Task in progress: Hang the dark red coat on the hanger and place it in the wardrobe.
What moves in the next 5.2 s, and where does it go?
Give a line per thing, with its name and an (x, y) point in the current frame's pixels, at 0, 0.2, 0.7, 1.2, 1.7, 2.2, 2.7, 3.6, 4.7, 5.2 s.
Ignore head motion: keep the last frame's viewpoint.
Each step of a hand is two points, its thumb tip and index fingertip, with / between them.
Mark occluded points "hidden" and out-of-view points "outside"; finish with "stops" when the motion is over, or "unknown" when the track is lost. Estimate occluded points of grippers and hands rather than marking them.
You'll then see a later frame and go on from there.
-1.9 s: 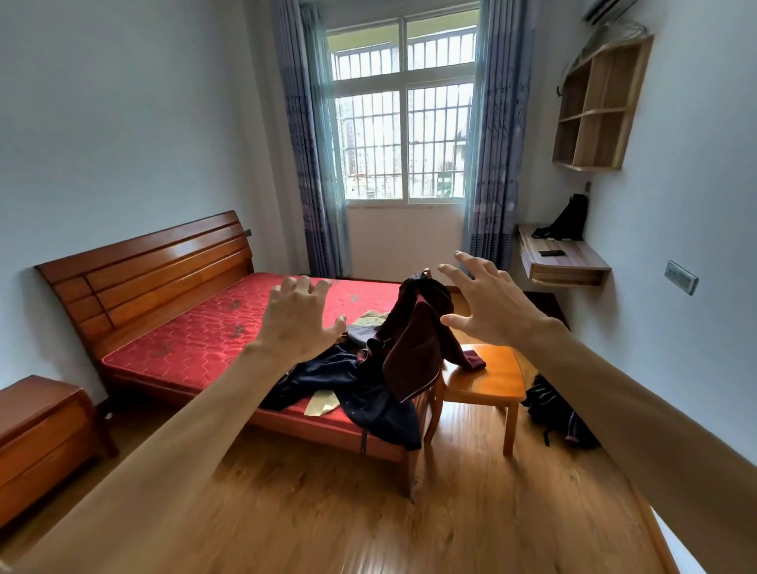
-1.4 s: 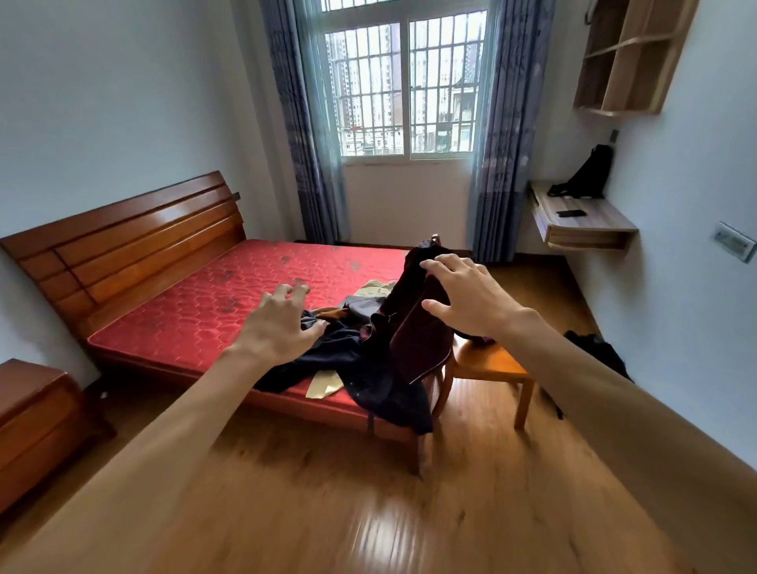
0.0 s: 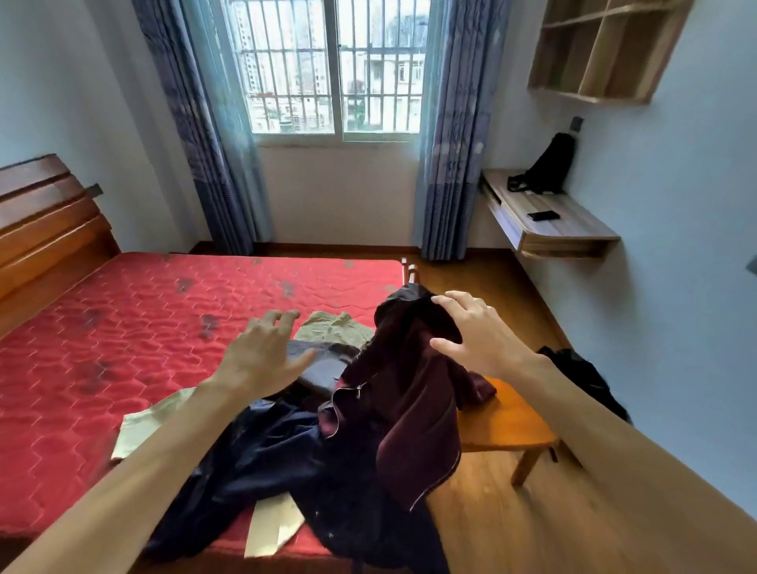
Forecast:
dark red hooded coat: (408, 396) (408, 396) (408, 396) (408, 396) (419, 390) (425, 333) (397, 284) (317, 182) outside outside
left hand: (317, 348)/(296, 308) (330, 358)/(316, 324) (403, 349)/(392, 325) (447, 352)/(425, 336) (427, 327)/(411, 313) (441, 245)/(428, 226) (382, 159)/(372, 170) (240, 108)/(213, 19) outside unknown
right hand: (432, 340)/(436, 295) (440, 348)/(450, 310) (459, 340)/(468, 311) (456, 330)/(460, 303) (448, 304)/(446, 300) (438, 220)/(425, 214) (396, 201)/(395, 189) (318, 31)/(305, 1) outside outside

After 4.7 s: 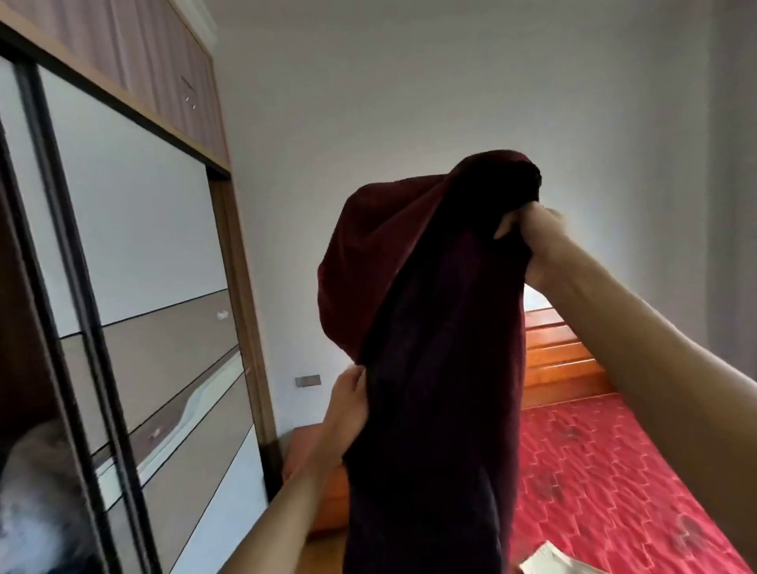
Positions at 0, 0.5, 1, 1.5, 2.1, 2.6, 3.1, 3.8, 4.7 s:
dark red hooded coat: (435, 361) (385, 416) (355, 570) outside outside (219, 554) (253, 455) (89, 447) outside
left hand: (372, 371)/(385, 386) (319, 409)/(339, 410) (82, 338)/(107, 369) outside outside outside/(46, 519) (47, 493)/(40, 470) (39, 317)/(42, 356) outside
right hand: (504, 246)/(505, 232) (451, 290)/(447, 280) (457, 400)/(479, 406) outside/(413, 545) outside/(267, 557) (107, 338)/(144, 325) (268, 289)/(263, 284) (84, 322)/(106, 332) outside

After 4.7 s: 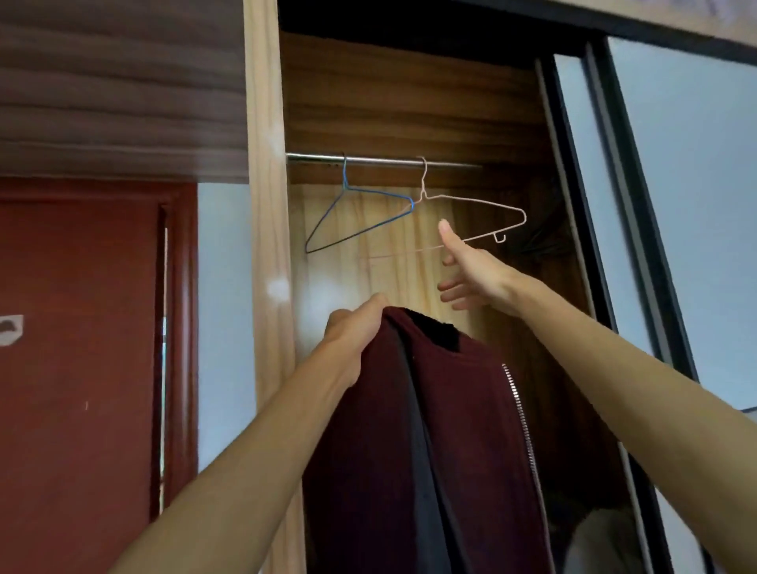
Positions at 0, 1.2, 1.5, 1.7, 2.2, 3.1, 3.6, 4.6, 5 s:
dark red hooded coat: (426, 450) (382, 391) (383, 384) (387, 397) (413, 463) outside hidden hidden hidden
blue wire hanger: (352, 213) (355, 211) (358, 192) (383, 203) (437, 306) hidden hidden hidden outside
left hand: (387, 306)/(386, 325) (361, 270)/(352, 280) (364, 263)/(357, 288) (370, 267)/(365, 293) (391, 293)/(386, 323) outside unknown
right hand: (441, 220)/(441, 260) (385, 203)/(376, 209) (404, 191)/(395, 201) (428, 211)/(412, 235) (402, 300)/(416, 313) unknown

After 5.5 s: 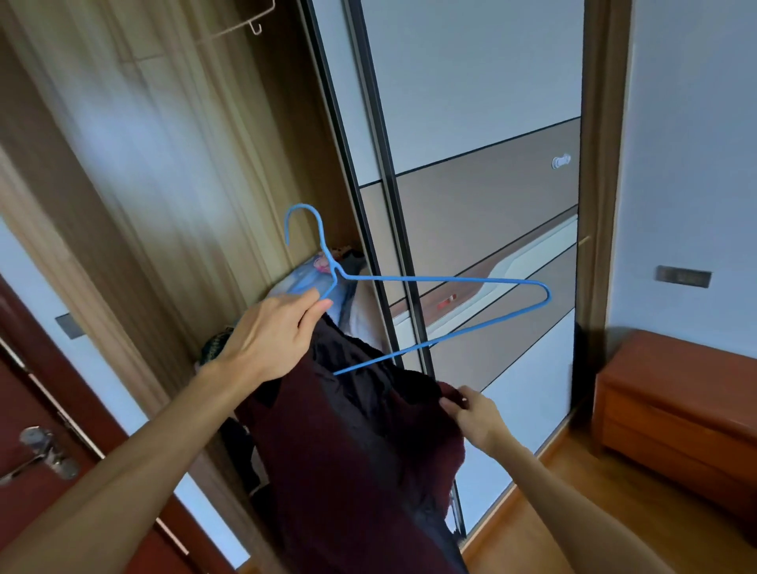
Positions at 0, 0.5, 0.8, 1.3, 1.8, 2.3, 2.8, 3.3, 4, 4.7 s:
dark red hooded coat: (361, 456) (413, 414) (424, 422) (403, 411) (414, 412) (408, 422) (399, 396) (396, 362) (260, 203) (188, 127)
blue wire hanger: (367, 317) (330, 335) (329, 344) (340, 336) (329, 355) (352, 352) (309, 284) (310, 231) (172, 54) outside
left hand: (327, 300)/(301, 320) (292, 325)/(276, 340) (297, 335)/(281, 348) (302, 294)/(308, 349) (313, 305)/(293, 361) (354, 291)/(317, 346) (327, 274)/(320, 314) (332, 218)/(308, 275) (205, 71)/(185, 100) outside
right hand: (440, 402)/(450, 409) (438, 245)/(451, 260) (438, 309)/(444, 306) (447, 253)/(443, 264) (456, 251)/(462, 274) (376, 285)/(381, 288) (357, 256)/(365, 280) (386, 274)/(396, 294) (239, 9)/(235, 101) outside

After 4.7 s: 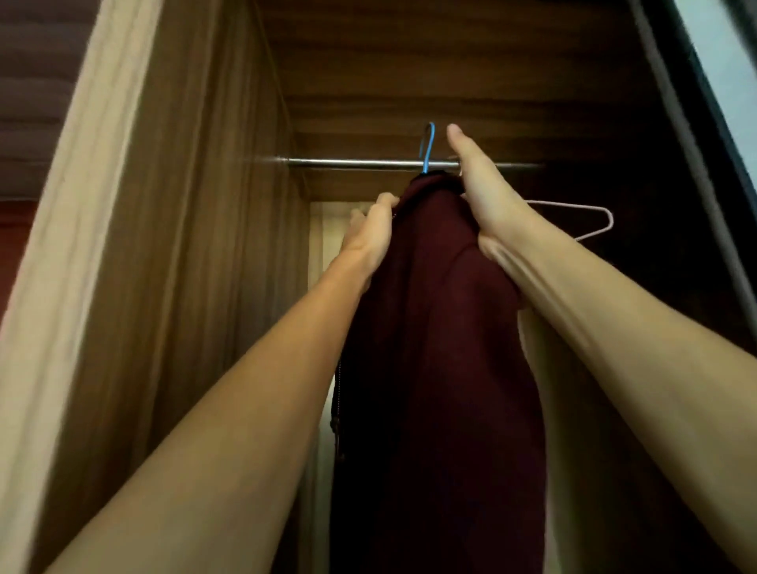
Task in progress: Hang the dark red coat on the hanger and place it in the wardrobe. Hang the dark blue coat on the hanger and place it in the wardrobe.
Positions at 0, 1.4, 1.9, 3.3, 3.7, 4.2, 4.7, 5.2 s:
dark red hooded coat: (438, 379) (407, 411) (375, 461) hidden hidden hidden hidden hidden
blue wire hanger: (426, 166) (358, 151) (358, 151) hidden hidden hidden hidden hidden
left hand: (403, 196)/(395, 217) (352, 290)/(325, 243) (332, 504)/(327, 388) unknown
right hand: (438, 112)/(445, 165) (413, 224)/(397, 232) (519, 434)/(508, 389) unknown

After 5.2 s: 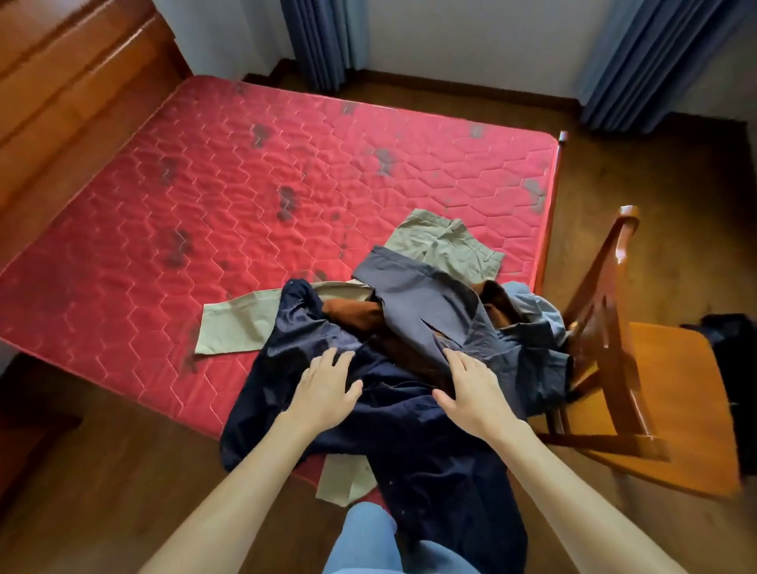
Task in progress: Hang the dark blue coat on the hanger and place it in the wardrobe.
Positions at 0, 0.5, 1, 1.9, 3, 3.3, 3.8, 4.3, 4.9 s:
dark blue coat: (384, 420) (384, 420) (360, 405) (386, 390) (345, 164) (313, 161) (254, 108) (133, 161) (217, 217)
left hand: (360, 379)/(350, 348) (375, 416)/(376, 397) (369, 430)/(372, 432) (358, 343)/(355, 354) outside unknown
right hand: (434, 386)/(447, 345) (414, 430)/(424, 403) (401, 443)/(401, 404) (432, 376)/(429, 371) (341, 45)/(331, 61) outside outside (230, 17)/outside outside

